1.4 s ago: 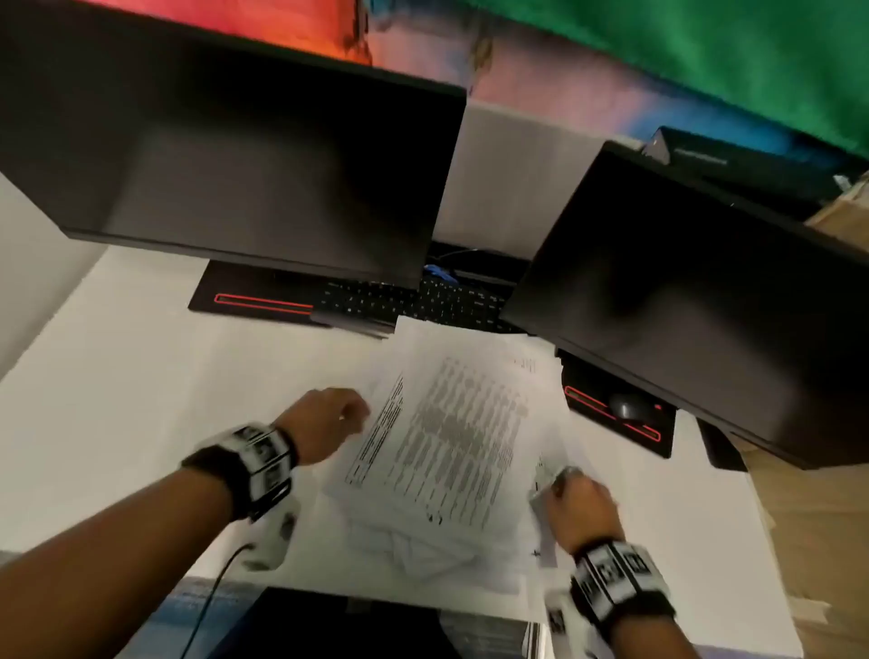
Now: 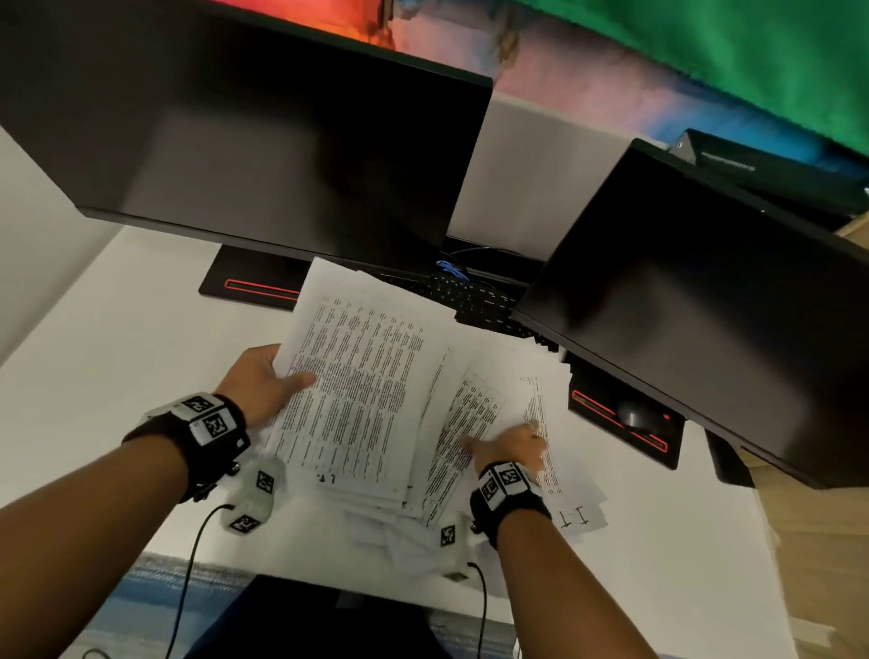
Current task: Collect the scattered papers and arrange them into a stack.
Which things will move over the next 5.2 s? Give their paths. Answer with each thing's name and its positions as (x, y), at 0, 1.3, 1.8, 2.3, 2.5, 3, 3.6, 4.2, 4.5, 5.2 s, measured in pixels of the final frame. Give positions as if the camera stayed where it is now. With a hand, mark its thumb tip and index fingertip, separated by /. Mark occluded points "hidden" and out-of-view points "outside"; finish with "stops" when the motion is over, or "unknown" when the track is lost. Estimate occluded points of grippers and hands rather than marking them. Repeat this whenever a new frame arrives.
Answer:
stack of printed white papers: (364, 387) (345, 414) (409, 422) (367, 411) (358, 405) (359, 404) (360, 415) (411, 410) (405, 395) (418, 378)
left hand: (316, 372)/(317, 365) (305, 401)/(300, 397) (361, 383)/(344, 390) (316, 401)/(310, 385) (304, 398)/(299, 386) (305, 398)/(300, 385) (313, 404)/(310, 383) (338, 375)/(321, 380) (344, 405)/(329, 374) (371, 389)/(364, 375)
right hand: (456, 440)/(533, 428) (581, 371)/(596, 364) (469, 406)/(496, 387) (489, 443)/(552, 434) (502, 441)/(545, 438) (501, 435)/(533, 432) (640, 309)/(651, 292) (488, 418)/(503, 395) (457, 418)/(504, 401) (467, 399)/(514, 352)

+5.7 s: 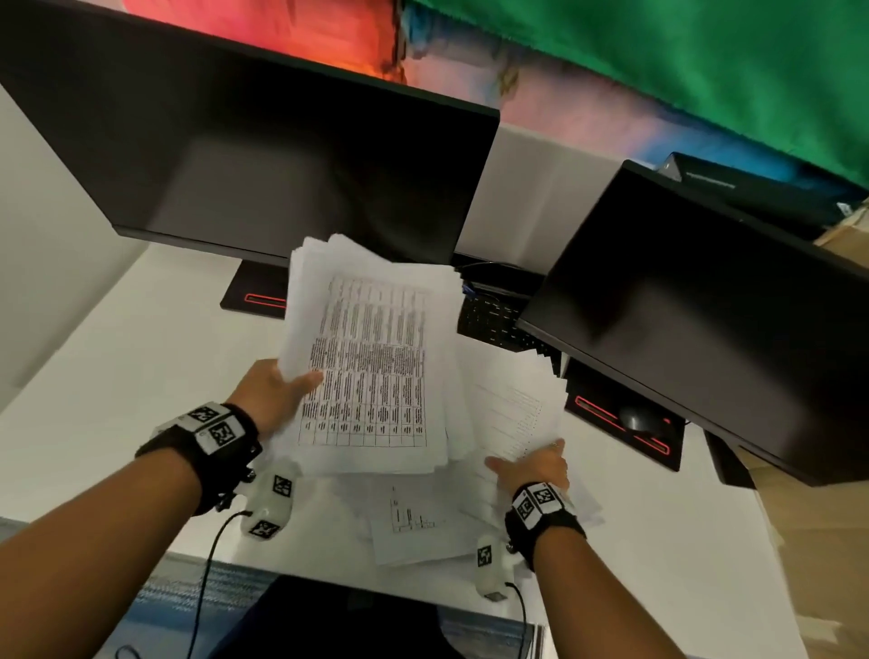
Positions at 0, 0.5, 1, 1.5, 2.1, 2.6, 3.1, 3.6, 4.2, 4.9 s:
stack of printed white papers: (372, 360) (361, 411) (371, 427) (379, 424) (359, 459) (398, 426) (391, 427) (377, 429) (398, 434) (392, 434)
left hand: (322, 369)/(315, 383) (316, 416)/(297, 428) (327, 427)/(314, 431) (337, 424)/(332, 412) (338, 410)/(342, 410) (335, 361)/(323, 379) (344, 415)/(328, 397) (331, 418)/(315, 401) (345, 415)/(322, 402) (334, 421)/(318, 406)
right hand: (486, 459)/(560, 445) (521, 440)/(528, 436) (643, 317)/(638, 307) (598, 285)/(579, 259) (577, 318)/(584, 318) (478, 420)/(471, 397) (523, 424)/(589, 422) (508, 355)/(512, 350) (433, 429)/(460, 405) (563, 315)/(552, 318)

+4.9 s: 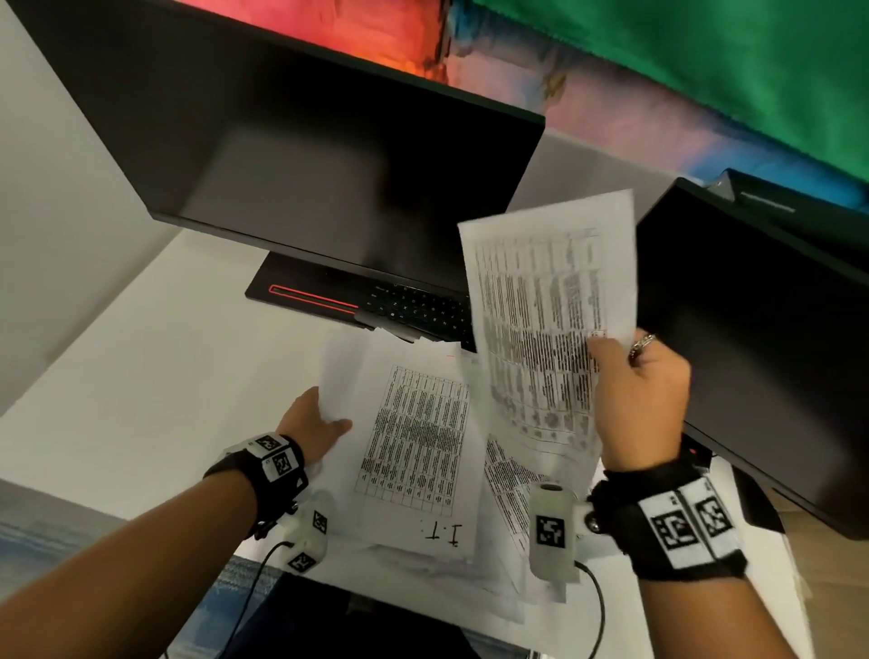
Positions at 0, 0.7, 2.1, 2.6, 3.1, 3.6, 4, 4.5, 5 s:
stack of printed white papers: (405, 438) (405, 425) (374, 435) (413, 442) (432, 337) (429, 368) (385, 337) (362, 357) (371, 429)
left hand: (348, 419)/(334, 402) (354, 422)/(334, 401) (361, 422)/(347, 403) (369, 407)/(340, 398) (357, 330)/(359, 306) (383, 379)/(375, 348) (339, 333)/(328, 337) (323, 358)/(281, 382) (339, 418)/(304, 428)
right hand: (597, 338)/(584, 341) (520, 434)/(556, 423) (600, 351)/(614, 327) (485, 437)/(495, 427) (495, 360)/(514, 346) (475, 379)/(493, 365) (507, 479)/(556, 463) (487, 457)/(526, 457) (614, 337)/(615, 336)

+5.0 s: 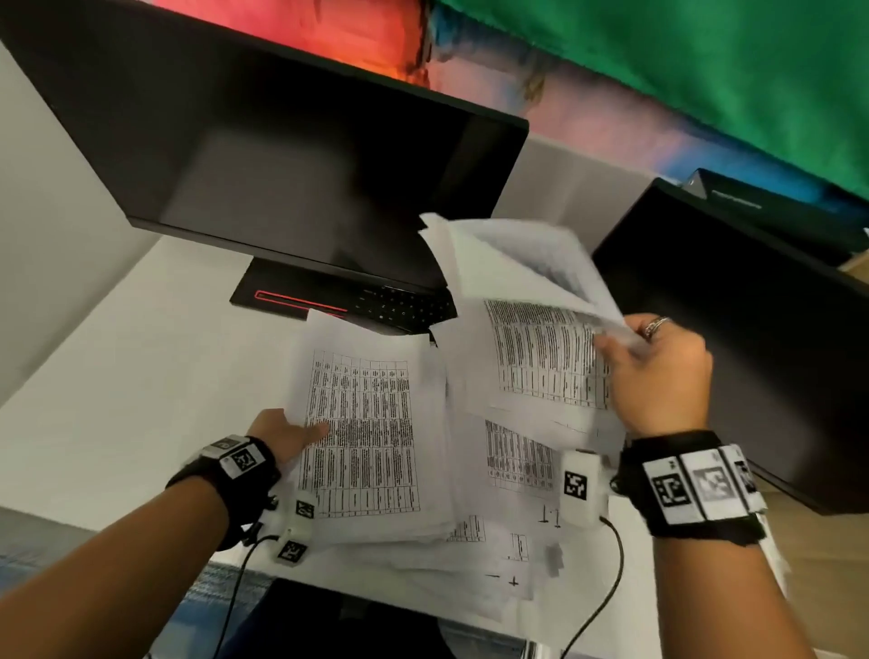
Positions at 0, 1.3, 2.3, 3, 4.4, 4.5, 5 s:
stack of printed white papers: (364, 432) (379, 410) (309, 406) (362, 428) (349, 448) (344, 489) (367, 429)
left hand: (331, 423)/(295, 435) (330, 416)/(316, 407) (256, 413)/(250, 401) (287, 420)/(300, 416) (299, 418)/(278, 407) (289, 404)/(278, 406) (324, 410)/(294, 398)
right hand: (600, 331)/(601, 331) (480, 426)/(511, 406) (451, 457)/(483, 458) (459, 368)/(469, 336) (608, 342)/(625, 321) (557, 353)/(565, 331) (420, 421)/(446, 401)

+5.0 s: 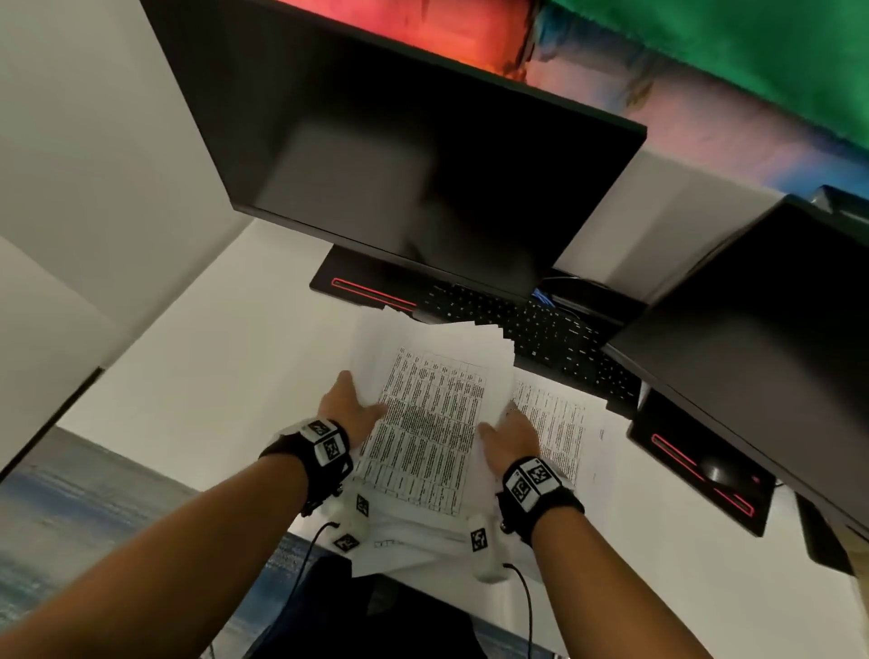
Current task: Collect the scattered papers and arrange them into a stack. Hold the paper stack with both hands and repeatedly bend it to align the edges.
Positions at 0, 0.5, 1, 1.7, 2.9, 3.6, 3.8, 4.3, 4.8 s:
stack of printed white papers: (428, 424) (454, 314) (439, 354) (441, 369) (394, 428) (471, 445) (472, 442) (474, 438) (513, 409)
left hand: (390, 400)/(361, 384) (372, 317)/(363, 288) (381, 341)/(366, 317) (393, 376)/(388, 343) (363, 395)/(327, 401) (423, 385)/(398, 378) (424, 381)/(400, 368) (428, 381)/(399, 363) (461, 363)/(467, 345)
right hand: (480, 423)/(506, 406) (521, 347)/(544, 321) (492, 375)/(526, 336) (488, 380)/(520, 364) (637, 361)/(649, 358) (535, 446)/(576, 430) (528, 440)/(568, 418) (518, 438)/(565, 423) (545, 417)/(578, 413)

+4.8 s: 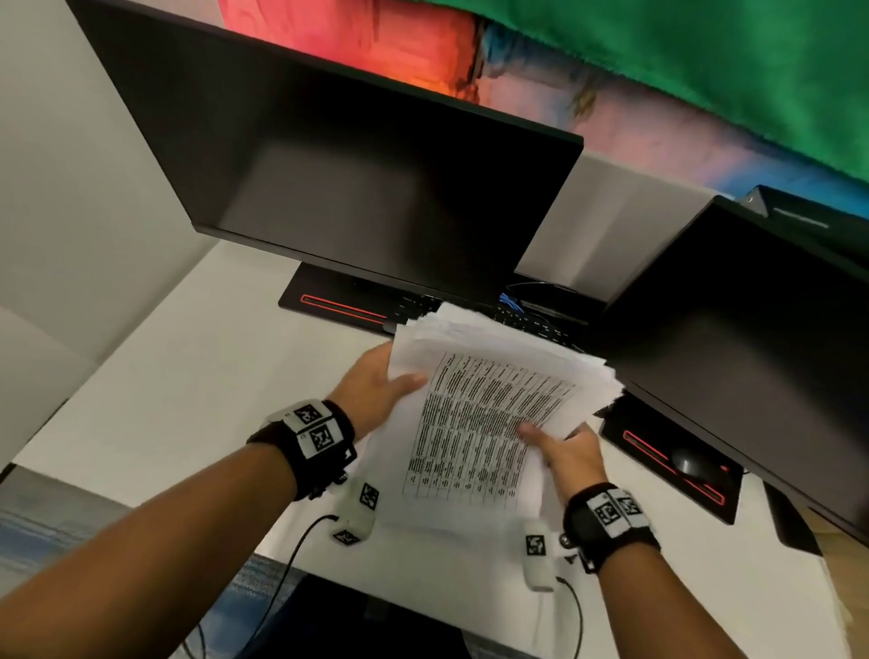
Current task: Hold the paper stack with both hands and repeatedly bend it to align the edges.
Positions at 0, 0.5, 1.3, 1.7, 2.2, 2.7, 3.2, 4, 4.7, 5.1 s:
stack of printed white papers: (482, 414) (483, 376) (491, 374) (497, 378) (496, 372) (486, 381) (492, 383) (488, 397) (487, 390) (484, 388)
left hand: (427, 372)/(432, 354) (428, 343)/(412, 321) (431, 292)/(417, 278) (437, 290)/(431, 287) (440, 281)/(444, 292) (431, 276)/(437, 278) (450, 350)/(412, 261) (434, 312)/(438, 306) (439, 294)/(444, 300) (430, 288)/(430, 296)
right hand: (513, 420)/(548, 415) (544, 394)/(570, 362) (570, 364)/(583, 350) (588, 378)/(605, 378) (555, 388)/(612, 374) (538, 395)/(582, 365) (549, 387)/(567, 368) (581, 368)/(581, 359) (583, 373)/(592, 365) (577, 362)/(590, 355)

